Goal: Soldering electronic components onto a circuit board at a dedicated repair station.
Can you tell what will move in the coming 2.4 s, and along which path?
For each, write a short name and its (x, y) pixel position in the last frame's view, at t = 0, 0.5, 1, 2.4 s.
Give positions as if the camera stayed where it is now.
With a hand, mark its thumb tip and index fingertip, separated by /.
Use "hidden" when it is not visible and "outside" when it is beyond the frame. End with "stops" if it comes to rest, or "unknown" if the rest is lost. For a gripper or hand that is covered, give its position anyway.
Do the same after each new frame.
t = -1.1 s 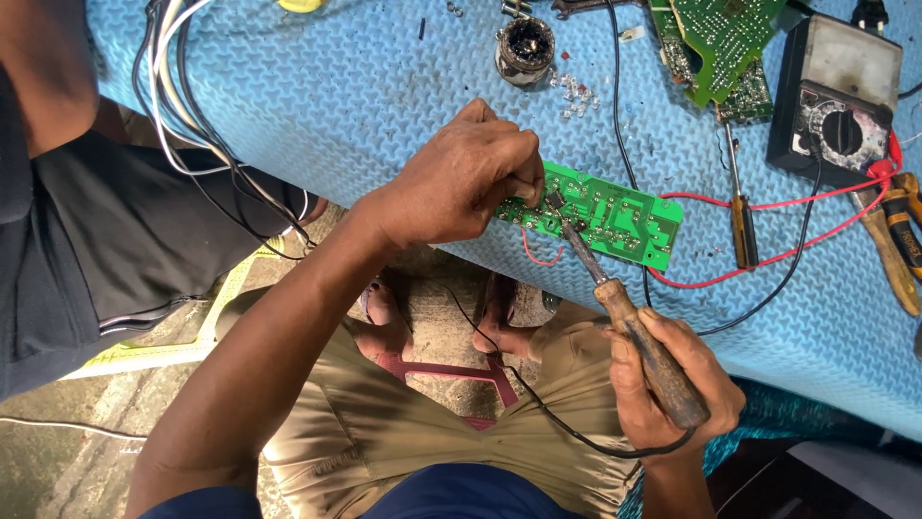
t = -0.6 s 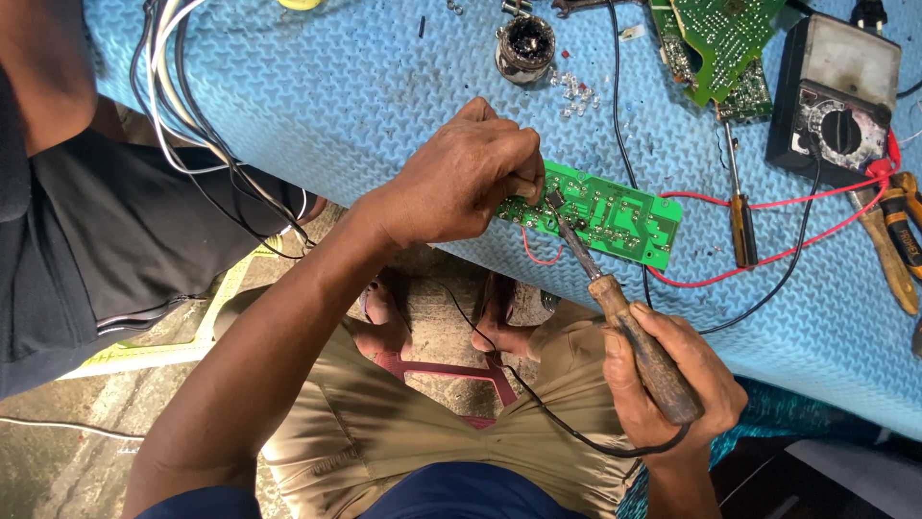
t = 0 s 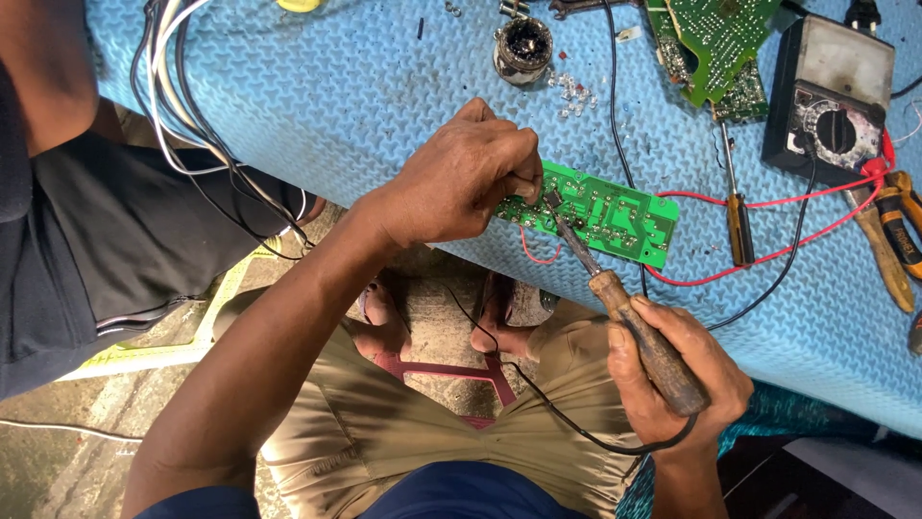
wooden-handled soldering iron: (619, 307) (618, 307) (616, 307) (796, 346)
left hand: (515, 176)/(525, 184) (507, 179)/(524, 186) (490, 182)/(527, 191) (522, 190)/(513, 190)
right hand: (622, 336)/(646, 311) (618, 338)/(644, 311) (617, 339)/(644, 314) (730, 373)/(781, 369)

